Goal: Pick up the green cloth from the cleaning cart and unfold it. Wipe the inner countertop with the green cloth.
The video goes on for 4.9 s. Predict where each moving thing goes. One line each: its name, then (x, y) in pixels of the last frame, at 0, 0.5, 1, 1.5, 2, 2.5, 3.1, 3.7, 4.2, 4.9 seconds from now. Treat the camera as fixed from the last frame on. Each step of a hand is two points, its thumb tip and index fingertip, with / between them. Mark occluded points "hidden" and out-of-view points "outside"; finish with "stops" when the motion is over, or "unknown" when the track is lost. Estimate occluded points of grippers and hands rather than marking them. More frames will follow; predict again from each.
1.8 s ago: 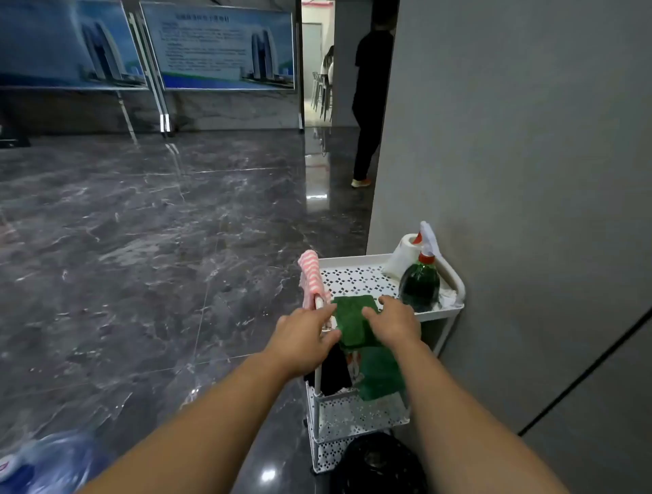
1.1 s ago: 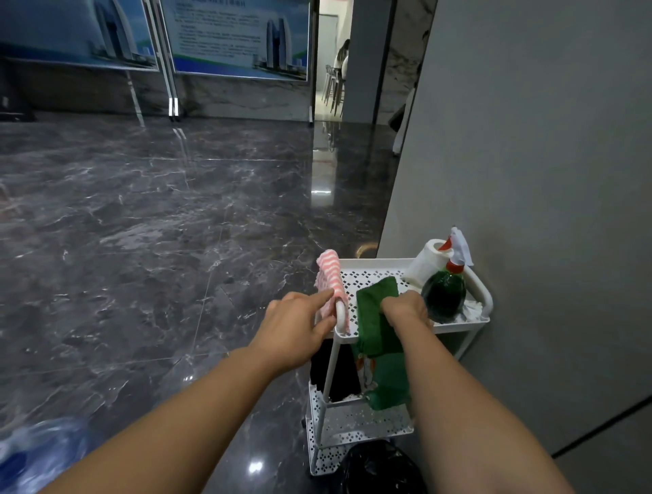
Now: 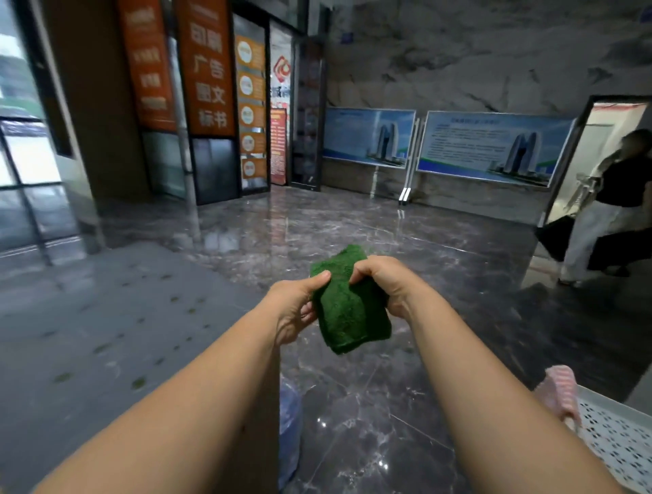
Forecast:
green folded cloth: (349, 300) (158, 329) outside outside outside outside outside outside outside outside
left hand: (333, 279)/(330, 284) (123, 293)/(107, 305) outside outside outside outside outside outside outside outside
right hand: (350, 285)/(349, 280) (167, 287)/(169, 281) outside outside outside outside outside outside outside outside

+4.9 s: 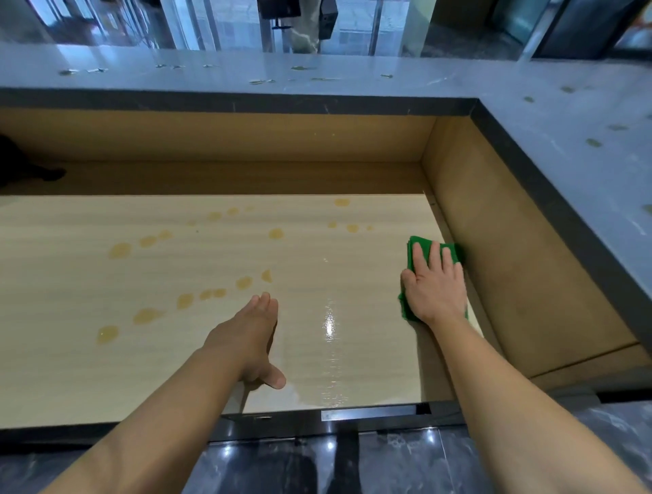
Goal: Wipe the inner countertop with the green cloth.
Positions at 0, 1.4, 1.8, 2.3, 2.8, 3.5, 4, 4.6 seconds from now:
green folded cloth: (433, 280) (341, 273) (395, 241) (333, 224) (371, 217) (404, 205) (310, 196) (342, 195)
left hand: (284, 378)/(274, 288) (281, 278)/(270, 258) (278, 248)/(259, 223) (281, 253)/(270, 224) (281, 254)/(273, 222) (280, 254)/(273, 221) (279, 255)/(275, 205) (279, 254)/(276, 204)
right hand: (411, 266)/(421, 240) (320, 267)/(322, 234) (379, 223)/(397, 207) (314, 217)/(315, 193) (356, 204)/(371, 184) (384, 191)/(395, 183) (296, 188)/(290, 174) (322, 187)/(326, 167)

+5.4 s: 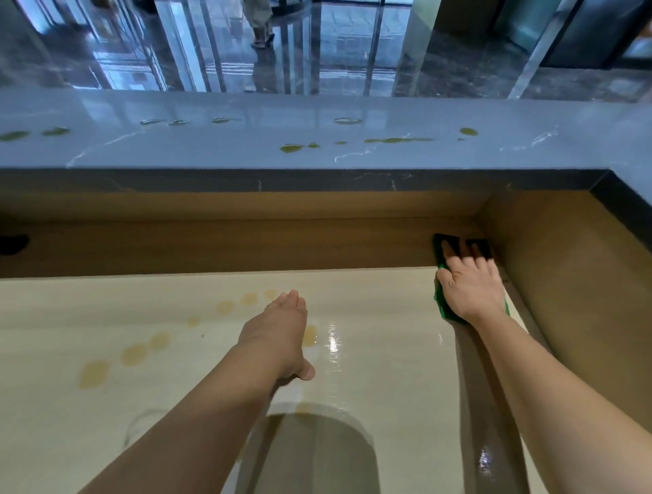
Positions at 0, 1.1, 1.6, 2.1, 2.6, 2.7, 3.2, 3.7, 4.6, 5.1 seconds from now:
green folded cloth: (469, 278) (199, 277) (348, 289) (185, 319) (368, 322) (343, 323) (229, 346) (362, 386) (384, 462) outside
left hand: (313, 364)/(302, 285) (156, 382)/(129, 294) (158, 383)/(129, 295) (154, 387)/(131, 298) (154, 388)/(132, 301) (155, 388)/(132, 301) (154, 387)/(131, 304) outside/(81, 461) outside/(104, 464) outside/(102, 487)
right hand: (443, 265)/(447, 243) (171, 273)/(169, 246) (324, 275)/(344, 253) (154, 317)/(154, 278) (343, 304)/(361, 273) (317, 302)/(344, 275) (199, 344)/(199, 301) (331, 364)/(359, 328) (349, 445)/(363, 388) outside/(138, 463)

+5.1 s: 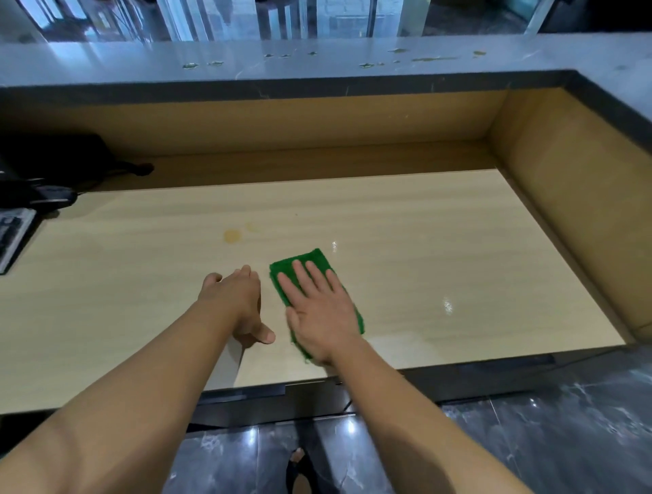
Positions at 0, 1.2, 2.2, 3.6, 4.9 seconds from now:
green folded cloth: (315, 303) (452, 305) (414, 281) (269, 306) (248, 239)
left hand: (278, 334)/(256, 291) (280, 336)/(254, 294) (275, 333)/(255, 275) (106, 322)/(127, 296) (113, 277)/(116, 269)
right hand: (289, 301)/(283, 266) (426, 296)/(430, 262) (388, 270)/(394, 239) (244, 290)/(270, 259) (220, 223)/(244, 202)

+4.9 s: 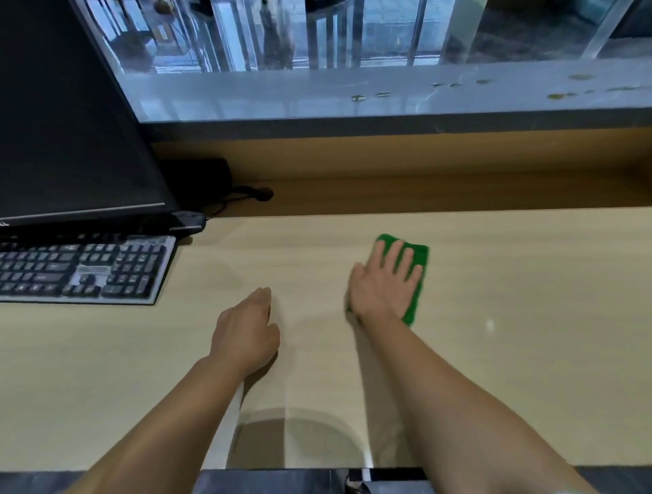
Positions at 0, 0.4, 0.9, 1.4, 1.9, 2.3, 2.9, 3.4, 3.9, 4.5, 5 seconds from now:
green folded cloth: (392, 280) (354, 274) (454, 242) (309, 239) (456, 209) (330, 209) (371, 237) (366, 253) (317, 313) (326, 355) (354, 377)
left hand: (267, 318)/(268, 309) (268, 313)/(277, 295) (302, 274)/(281, 242) (299, 273)/(281, 242) (303, 272)/(286, 252) (272, 284)/(245, 242) (292, 295)/(269, 263) (257, 308)/(244, 268) (236, 328)/(236, 287) (233, 345)/(233, 300) (291, 331)/(291, 288)
right hand: (364, 262)/(385, 239) (329, 275)/(319, 245) (430, 229)/(439, 207) (290, 238)/(278, 217) (436, 204)/(441, 184) (307, 207)/(302, 186) (351, 238)/(340, 212) (336, 249)/(340, 221) (292, 324)/(278, 290) (286, 352)/(295, 308) (331, 391)/(318, 336)

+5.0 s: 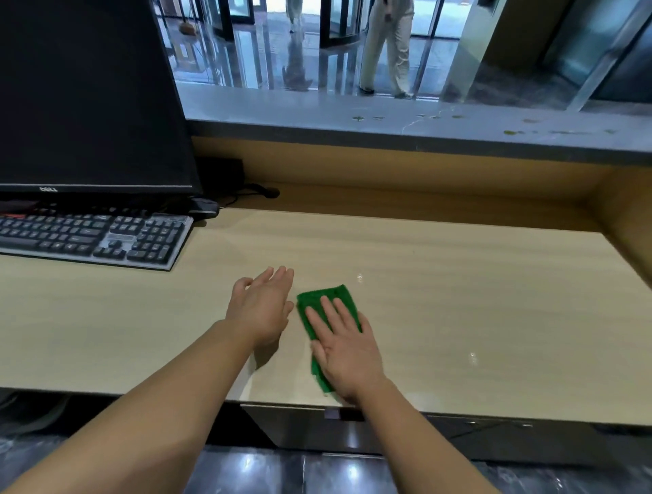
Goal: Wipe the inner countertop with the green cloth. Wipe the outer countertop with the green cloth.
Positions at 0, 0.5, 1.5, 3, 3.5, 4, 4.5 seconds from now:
green folded cloth: (335, 335) (486, 319) (359, 292) (384, 123) (238, 115) (394, 112) (304, 103)
left hand: (287, 293)/(290, 261) (350, 293)/(352, 261) (313, 259)/(309, 224) (262, 151)/(262, 113) (220, 155)/(216, 114) (246, 135)/(254, 94) (233, 135)/(256, 95)
right hand: (316, 340)/(308, 303) (461, 313)/(495, 291) (365, 283)/(353, 279) (369, 125)/(370, 121) (234, 125)/(218, 109) (403, 110)/(383, 104) (307, 102)/(294, 96)

